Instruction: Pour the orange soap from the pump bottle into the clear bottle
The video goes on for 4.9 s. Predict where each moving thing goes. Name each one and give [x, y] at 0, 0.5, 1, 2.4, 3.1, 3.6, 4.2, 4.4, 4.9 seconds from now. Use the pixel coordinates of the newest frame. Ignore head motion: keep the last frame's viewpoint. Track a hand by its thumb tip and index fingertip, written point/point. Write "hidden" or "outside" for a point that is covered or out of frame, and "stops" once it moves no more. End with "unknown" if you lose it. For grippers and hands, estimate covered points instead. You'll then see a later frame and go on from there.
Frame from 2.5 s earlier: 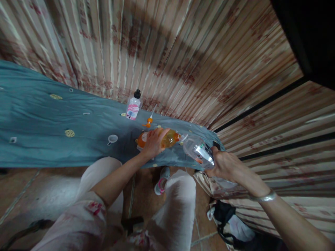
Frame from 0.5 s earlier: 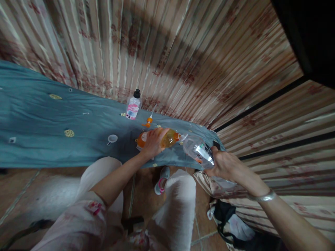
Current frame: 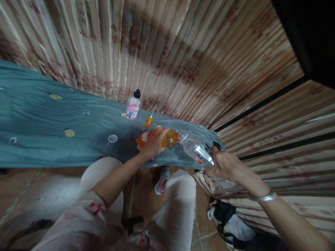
clear plastic bottle with cartoon print: [203, 155] [203, 155] [199, 156] [194, 157] [192, 158] [196, 157] [199, 157] stops
left hand: [164, 145]/[168, 129] [164, 145]/[168, 129] [163, 144]/[167, 128] [163, 142]/[165, 126] [163, 143]/[165, 127] [164, 143]/[165, 127] [164, 145]/[167, 129] [165, 146]/[166, 127] [168, 153]/[163, 125]
right hand: [207, 166]/[211, 157] [208, 166]/[211, 158] [196, 166]/[204, 157] [189, 169]/[197, 155] [189, 168]/[195, 158] [194, 167]/[199, 157] [199, 167]/[204, 156] stops

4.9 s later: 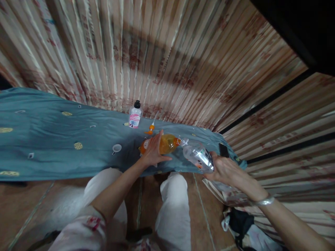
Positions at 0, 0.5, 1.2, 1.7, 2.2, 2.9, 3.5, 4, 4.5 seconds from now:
orange soap bottle: [160, 145] [160, 143] [159, 139] [156, 138] [153, 136] stops
clear plastic bottle with cartoon print: [203, 160] [198, 155] [194, 151] [185, 149] [176, 148] [176, 147] [173, 149] [174, 147] [174, 136]
right hand: [204, 171]/[209, 160] [201, 168]/[206, 156] [194, 164]/[200, 151] [183, 163]/[190, 150] [174, 160]/[181, 146] [171, 159]/[178, 146] [169, 161]/[176, 150] [169, 158]/[175, 148] [166, 145]/[173, 138]

